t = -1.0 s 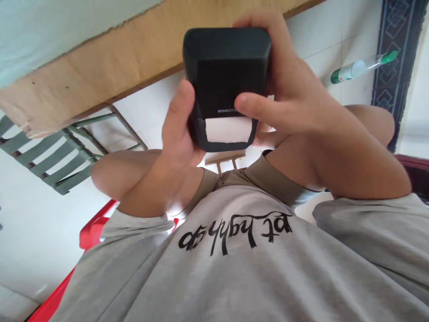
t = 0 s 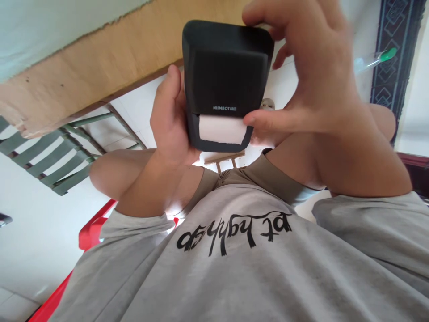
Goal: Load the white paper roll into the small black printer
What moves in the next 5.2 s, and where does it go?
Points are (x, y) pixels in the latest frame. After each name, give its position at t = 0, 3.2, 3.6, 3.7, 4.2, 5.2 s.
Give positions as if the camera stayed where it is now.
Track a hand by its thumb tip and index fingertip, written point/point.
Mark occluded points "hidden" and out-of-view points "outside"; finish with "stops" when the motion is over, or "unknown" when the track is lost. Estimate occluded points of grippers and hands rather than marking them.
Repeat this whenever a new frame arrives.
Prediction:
small black printer: (225, 88) (184, 74) (225, 87) (228, 89) (229, 96) (225, 94)
loose white paper roll with wide core: hidden (304, 16) (255, 63) (252, 68) (252, 63) (228, 98)
left hand: (173, 57)/(217, 73) (97, 48)/(182, 55) (202, 63)/(214, 71) (208, 69)/(216, 75) (212, 69)/(217, 81) (203, 73)/(214, 88)

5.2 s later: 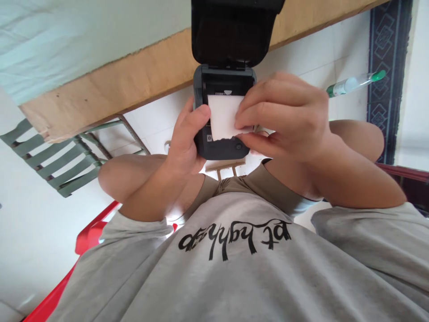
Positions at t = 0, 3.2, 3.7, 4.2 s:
small black printer: (225, 111) (232, 105) (240, 108) (245, 109)
loose white paper roll with wide core: (227, 115) (226, 146) (239, 129) (248, 119)
right hand: (234, 133)/(238, 129) (243, 152)/(237, 38) unknown

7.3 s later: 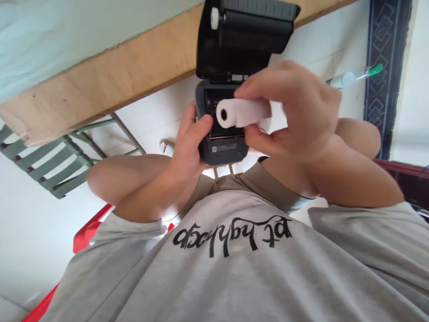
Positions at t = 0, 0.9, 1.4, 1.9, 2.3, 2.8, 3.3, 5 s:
small black printer: (223, 121) (222, 117) (233, 115) (220, 116) (224, 113) (225, 116) (234, 118) (212, 119)
tight white paper roll with narrow core: (241, 113) (220, 120) (235, 127) (221, 150) (224, 141) (221, 147) (238, 119) hidden
left hand: (201, 105)/(214, 105) (218, 121)/(213, 103) (233, 152)/(206, 78) (211, 123)/(209, 97) (185, 97)/(215, 106) (195, 100)/(217, 108) (220, 104)/(225, 109) (178, 98)/(212, 109)
right hand: (249, 118)/(230, 95) (226, 145)/(234, 140) (350, 31)/outside unknown

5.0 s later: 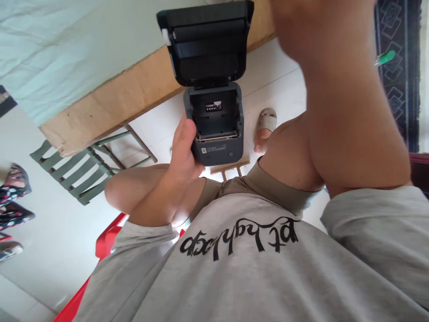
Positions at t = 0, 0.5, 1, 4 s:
small black printer: (214, 121) (206, 123) (216, 122) (244, 125)
loose white paper roll with wide core: hidden hidden (257, 81) (249, 157)
left hand: (182, 104)/(215, 112) (174, 114)/(201, 114) (191, 112)/(211, 113) (228, 131)/(227, 100)

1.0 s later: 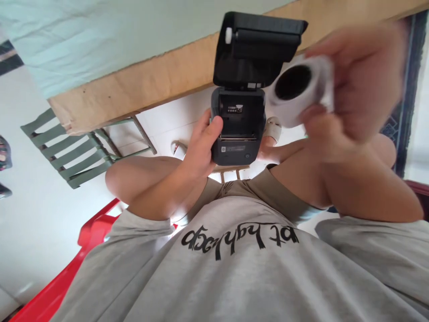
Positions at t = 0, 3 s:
small black printer: (238, 123) (269, 129)
loose white paper roll with wide core: (298, 89) (266, 162)
left hand: (219, 108)/(232, 113) (255, 132)/(252, 102)
right hand: (297, 124)/(288, 72) (278, 155)/(283, 92)

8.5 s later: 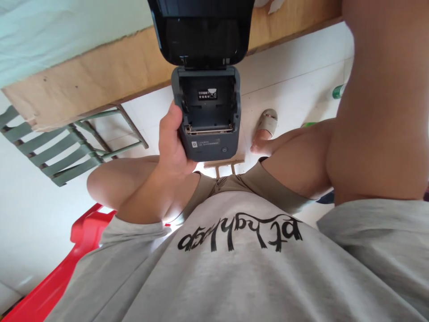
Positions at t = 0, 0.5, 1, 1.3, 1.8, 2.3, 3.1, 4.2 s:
small black printer: hidden (214, 112) (238, 117) (240, 116) (234, 111) (245, 118) hidden (240, 113)
tight white paper roll with narrow core: hidden hidden (255, 100) (255, 100) (237, 123) (243, 131) hidden (237, 131)

